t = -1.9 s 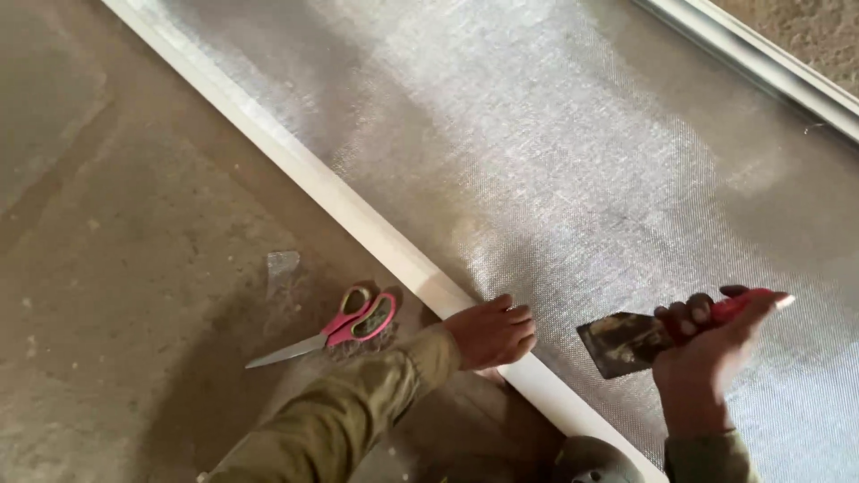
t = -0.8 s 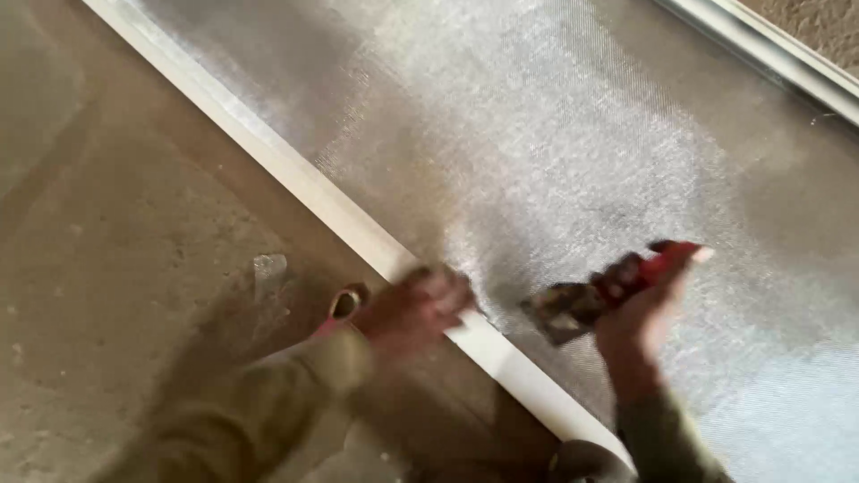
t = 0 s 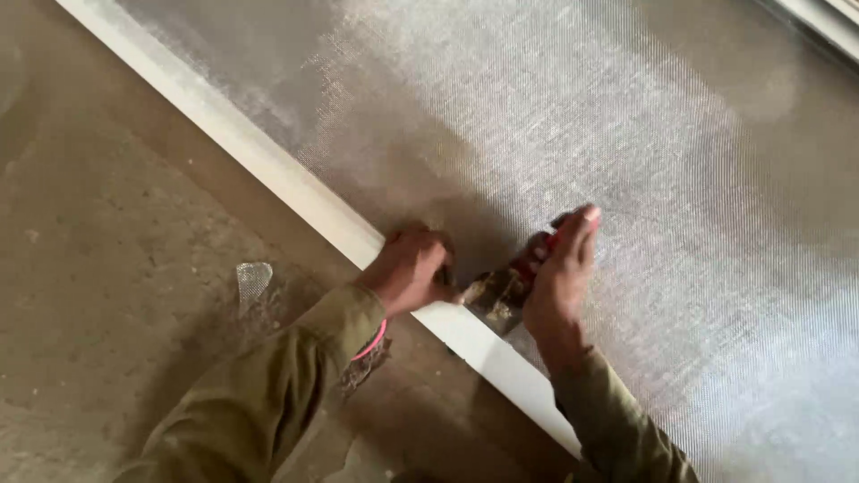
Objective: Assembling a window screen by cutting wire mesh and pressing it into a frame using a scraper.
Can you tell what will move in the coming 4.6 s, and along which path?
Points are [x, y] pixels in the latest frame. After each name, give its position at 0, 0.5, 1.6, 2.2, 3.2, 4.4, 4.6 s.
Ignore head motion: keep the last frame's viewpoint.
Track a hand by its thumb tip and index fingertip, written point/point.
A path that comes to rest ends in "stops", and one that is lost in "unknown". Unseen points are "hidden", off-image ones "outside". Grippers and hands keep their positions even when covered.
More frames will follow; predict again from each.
red-handled metal scraper: [521, 278] [534, 273] [663, 249] [699, 27] outside [546, 254] [538, 256]
left hand: [460, 303]/[445, 281] [447, 297]/[464, 275] [478, 315]/[481, 290] [479, 320]/[477, 309] [493, 353]/[503, 326] [468, 295]/[459, 275] [473, 291]/[460, 258]
right hand: [603, 219]/[566, 237] [586, 242]/[558, 258] [750, 192]/[709, 187] [665, 73]/[661, 56] outside [629, 183]/[586, 188] [614, 181]/[576, 199]

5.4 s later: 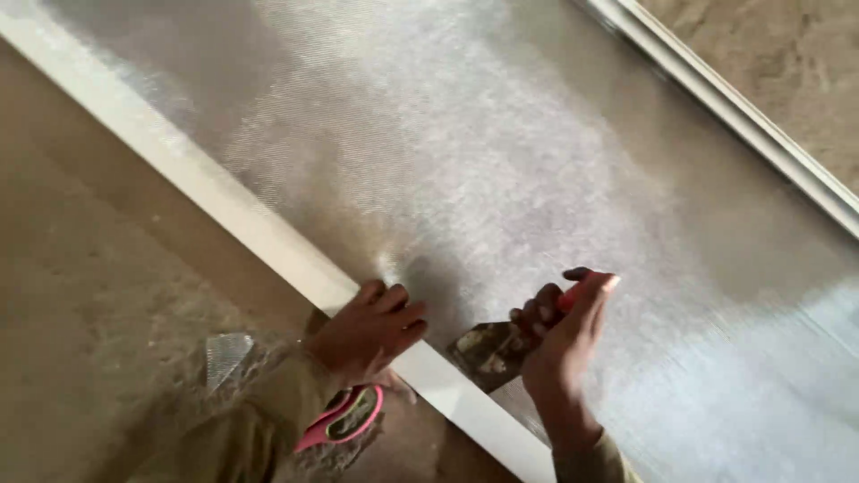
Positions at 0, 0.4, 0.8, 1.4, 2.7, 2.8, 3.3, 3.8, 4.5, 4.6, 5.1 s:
red-handled metal scraper: [523, 335] [564, 357] [668, 396] [692, 351] [401, 326] [405, 334] [405, 333] [388, 316] [458, 305] [447, 297] [451, 262]
left hand: [409, 386]/[416, 325] [413, 377]/[424, 303] [406, 359]/[425, 282] [396, 306]/[390, 243] [308, 362]/[320, 354] [329, 368]/[330, 360] [328, 379]/[339, 329] [313, 377]/[332, 318] [343, 369]/[364, 335] [342, 367]/[356, 341] [343, 385]/[363, 343]
right hand: [609, 279]/[565, 280] [656, 301]/[607, 297] [833, 382]/[749, 353] [830, 321]/[795, 297] [474, 271]/[451, 274] [471, 273]/[448, 279] [468, 289]/[454, 287] [448, 286]/[440, 273] [544, 260]/[511, 254] [529, 241]/[495, 241] [521, 187]/[491, 194]

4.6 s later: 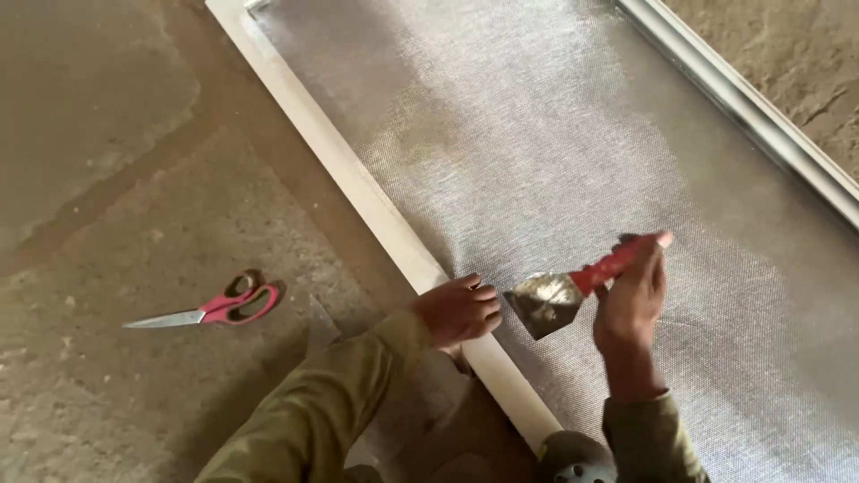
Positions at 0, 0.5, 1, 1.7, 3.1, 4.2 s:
red-handled metal scraper: [577, 284] [586, 254] [529, 268] [529, 281] [557, 296] [582, 285]
left hand: [461, 341]/[480, 319] [463, 355]/[487, 321] [433, 292]/[452, 281] [469, 296]/[455, 274] [436, 293]/[451, 280] [455, 325]/[454, 311]
right hand: [664, 241]/[626, 243] [663, 196]/[629, 203] [625, 227]/[577, 230] [592, 250]/[560, 262] [638, 253]/[599, 261] [672, 242]/[631, 247]

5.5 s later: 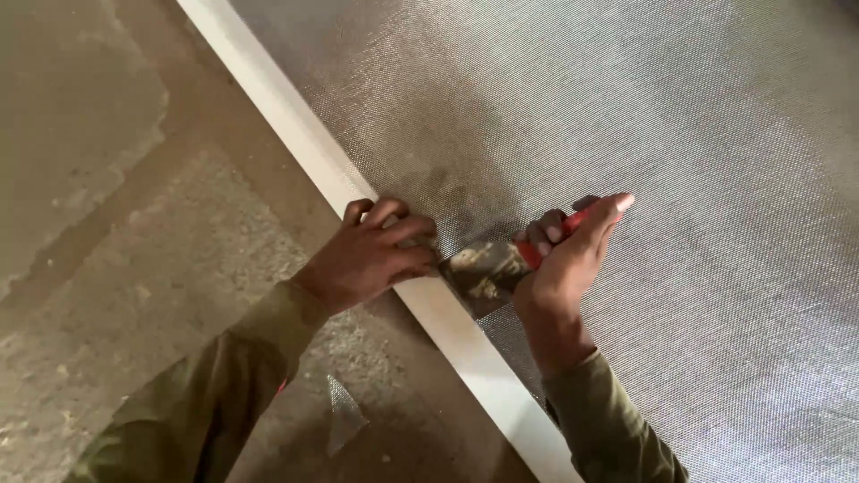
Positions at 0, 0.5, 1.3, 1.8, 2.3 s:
red-handled metal scraper: [521, 255] [514, 259] [557, 291] [592, 289] [620, 301]
left hand: [425, 279]/[429, 263] [433, 324]/[442, 235] [414, 282]/[432, 272] [412, 297]/[427, 276] [390, 337]/[406, 287]
right hand: [627, 201]/[579, 216] [602, 214]/[558, 220] [674, 246]/[618, 251] [728, 248]/[663, 250] [771, 269]/[697, 265]

